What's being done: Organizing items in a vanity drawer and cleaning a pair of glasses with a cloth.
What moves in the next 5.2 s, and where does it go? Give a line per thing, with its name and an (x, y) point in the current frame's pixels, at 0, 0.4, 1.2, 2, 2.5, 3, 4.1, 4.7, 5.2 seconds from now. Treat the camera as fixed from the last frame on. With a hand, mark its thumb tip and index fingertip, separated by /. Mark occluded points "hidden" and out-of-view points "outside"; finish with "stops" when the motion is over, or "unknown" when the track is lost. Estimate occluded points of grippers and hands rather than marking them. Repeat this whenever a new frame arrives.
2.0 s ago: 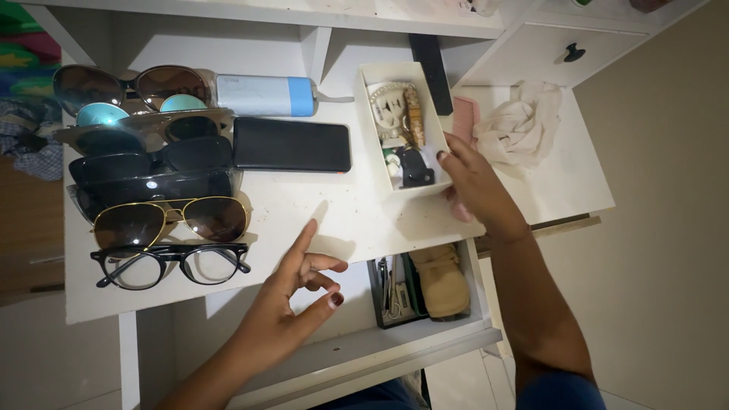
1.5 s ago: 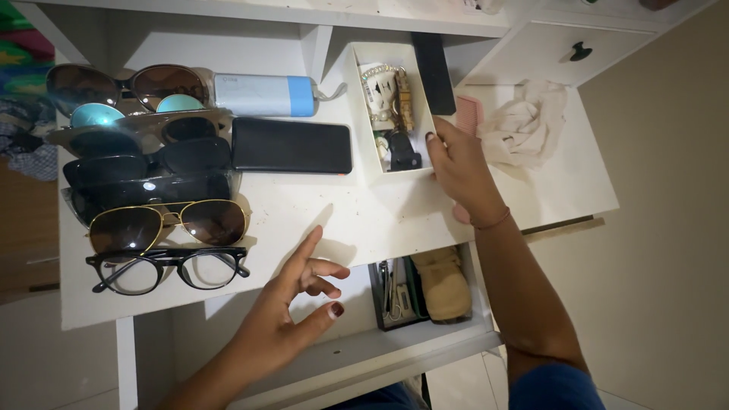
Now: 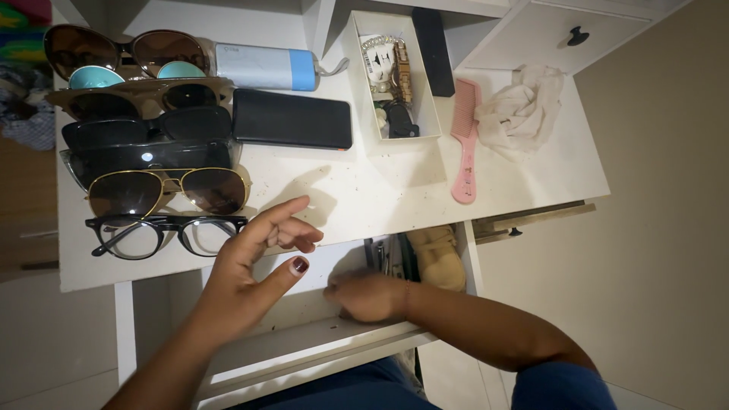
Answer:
tan roll-up pouch with ties: (439, 260) (439, 260) (439, 260) (439, 260) (439, 260) (439, 260) (424, 268) (475, 142) (452, 151)
left hand: (304, 262)/(306, 203) (332, 324)/(336, 273) (316, 296)/(310, 238) (281, 275)/(267, 240) (301, 298)/(286, 250) (311, 333)/(300, 280) (324, 330)/(320, 278) stops
right hand: (341, 316)/(333, 301) (327, 280)/(316, 262) (334, 273)/(323, 240) (329, 256)/(332, 247) (322, 261)/(319, 232) (396, 283)/(407, 261) (464, 298)/(446, 252) (480, 157)/(505, 126) (399, 238)/(400, 215)

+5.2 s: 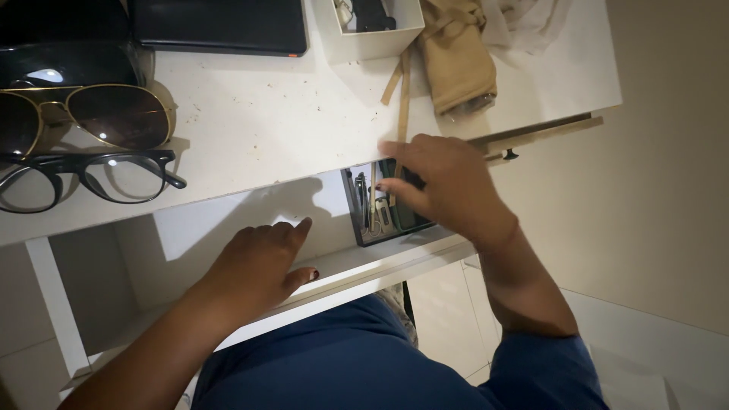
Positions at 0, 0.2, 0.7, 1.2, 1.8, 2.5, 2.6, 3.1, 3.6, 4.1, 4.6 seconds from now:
tan roll-up pouch with ties: (457, 55) (457, 55) (483, 44) (477, 28) stops
crumpled white cloth: (526, 23) (526, 23) (526, 23) (526, 23) (526, 23) (526, 23) (526, 23) (526, 23) outside outside (249, 266)
dark green-edged case: (407, 207) (407, 207) (407, 207) (406, 175) (415, 184) (411, 172) (408, 168) (411, 183) stops
left hand: (310, 277)/(307, 221) (310, 275)/(304, 221) (311, 276)/(304, 221) (310, 274)/(303, 218) (308, 275)/(302, 221) (313, 270)/(307, 218) (314, 271)/(309, 217) (338, 264)/(348, 196) (382, 239)/(395, 167) (356, 268)/(356, 192) (158, 287)/(110, 210)
right hand: (390, 175)/(390, 146) (416, 163)/(414, 148) (467, 117)/(465, 101) (396, 213)/(388, 197) (422, 200)/(419, 160) (415, 200)/(406, 171) (408, 203)/(397, 178) (413, 210)/(406, 175) (515, 25)/outside (619, 2)/outside (316, 224)/(295, 201)

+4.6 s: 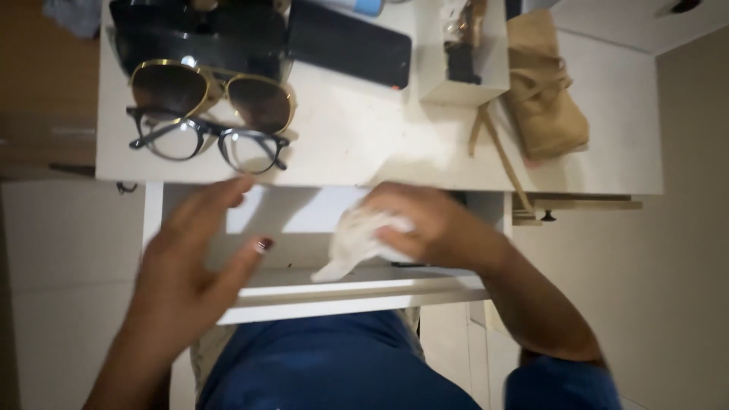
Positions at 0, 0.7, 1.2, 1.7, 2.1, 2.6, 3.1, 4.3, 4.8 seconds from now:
crumpled white cloth: (359, 239) (279, 245) (321, 251) (202, 243) (255, 229) (209, 259) hidden (308, 224) (250, 230)
left hand: (262, 245)/(247, 178) (232, 248)/(215, 204) (223, 238)/(227, 205) (152, 239)/(155, 212) (141, 246)/(148, 218) (136, 252)/(145, 219) (149, 255)/(153, 219) (254, 268)/(233, 221) (252, 262)/(235, 220)
right hand: (380, 229)/(368, 206) (287, 235)/(261, 216) (320, 237)/(333, 250) (224, 251)/(193, 230) (271, 231)/(267, 217) (227, 237)/(219, 223) (204, 283)/(199, 284) (323, 230)/(302, 207) (240, 237)/(232, 227)

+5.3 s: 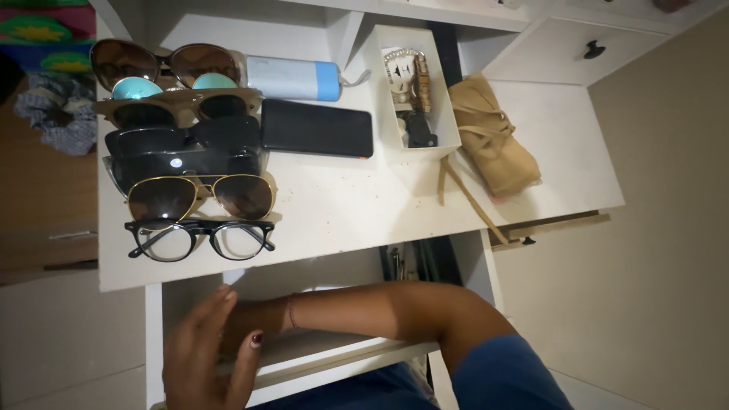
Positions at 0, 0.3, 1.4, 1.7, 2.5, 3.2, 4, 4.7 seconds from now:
crumpled white cloth: (185, 321) (139, 336) hidden hidden (162, 362) (292, 330) (191, 343) (328, 346)
left hand: (251, 335)/(231, 296) (230, 357)/(197, 320) (287, 342)/(270, 294) (283, 345)/(268, 299) (262, 384)/(253, 353) (289, 357)/(278, 316) (275, 355)/(262, 317) (312, 349)/(302, 306)
right hand: (225, 340)/(211, 338) (223, 366)/(179, 344) (267, 303)/(264, 298) (245, 317)/(237, 305) (243, 375)/(190, 342) (316, 331)/(301, 326) (258, 365)/(255, 360) (342, 361)/(347, 360)

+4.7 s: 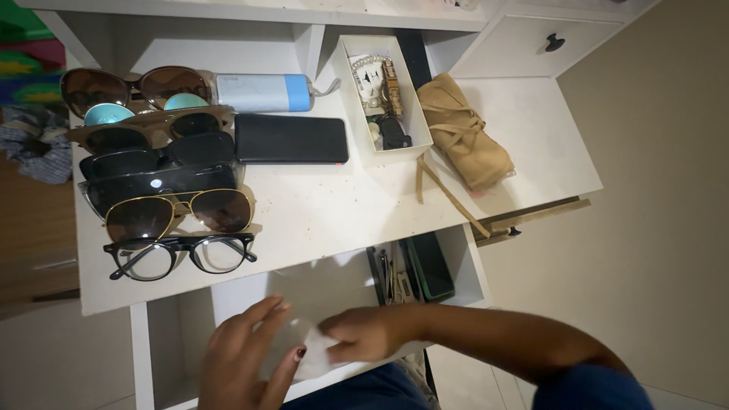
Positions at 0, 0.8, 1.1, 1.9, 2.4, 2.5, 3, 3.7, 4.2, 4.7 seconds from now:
crumpled white cloth: (313, 347) (420, 320) (339, 358) (288, 338) (253, 288) (254, 288) (261, 301) (347, 259) (371, 250) (334, 233)
black-framed clear eyeglasses: (180, 254) (180, 254) (180, 254) (180, 254) (182, 258) (182, 260) (184, 267) (284, 224) (331, 233) (309, 221)
left hand: (295, 351)/(282, 309) (334, 356)/(327, 301) (312, 365)/(293, 315) (273, 360)/(252, 318) (261, 354)/(243, 312) (257, 353)/(238, 314) (237, 350)/(217, 320) (229, 304)/(142, 248) (324, 260)/(327, 250) (311, 264)/(313, 238)
right hand: (327, 361)/(334, 361) (439, 337)/(423, 323) (348, 370)/(334, 354) (258, 333)/(263, 321) (236, 276)/(223, 237) (234, 273)/(228, 238) (239, 273)/(244, 252) (337, 225)/(336, 216) (369, 213)/(364, 194) (325, 247)/(318, 233)

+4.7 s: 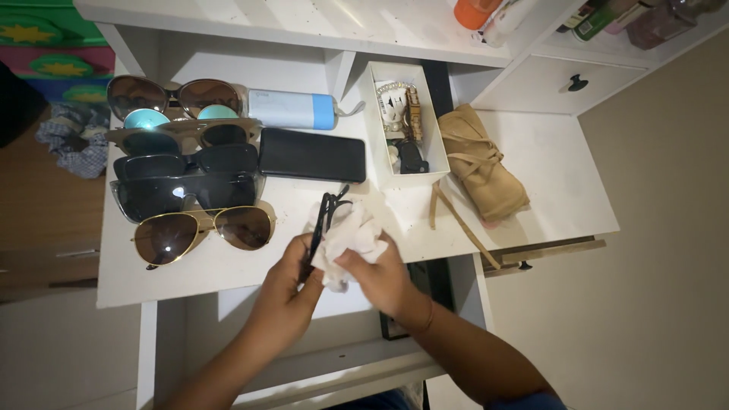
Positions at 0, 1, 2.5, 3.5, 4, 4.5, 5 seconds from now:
crumpled white cloth: (349, 241) (362, 250) (360, 266) (366, 229) (324, 295) (330, 311) (336, 297)
black-framed clear eyeglasses: (323, 228) (330, 246) (328, 257) (308, 243) (310, 250) (318, 263) (312, 253)
left hand: (324, 270)/(328, 244) (320, 257)/(340, 251) (320, 266)/(322, 233) (299, 254)/(300, 255) (297, 267)/(300, 254) (301, 274)/(312, 257) (299, 268)/(306, 249)
right hand: (339, 254)/(332, 239) (362, 249)/(350, 223) (359, 266)/(350, 229) (382, 221)/(369, 221) (314, 311)/(314, 255) (324, 327)/(311, 274) (327, 303)/(314, 254)

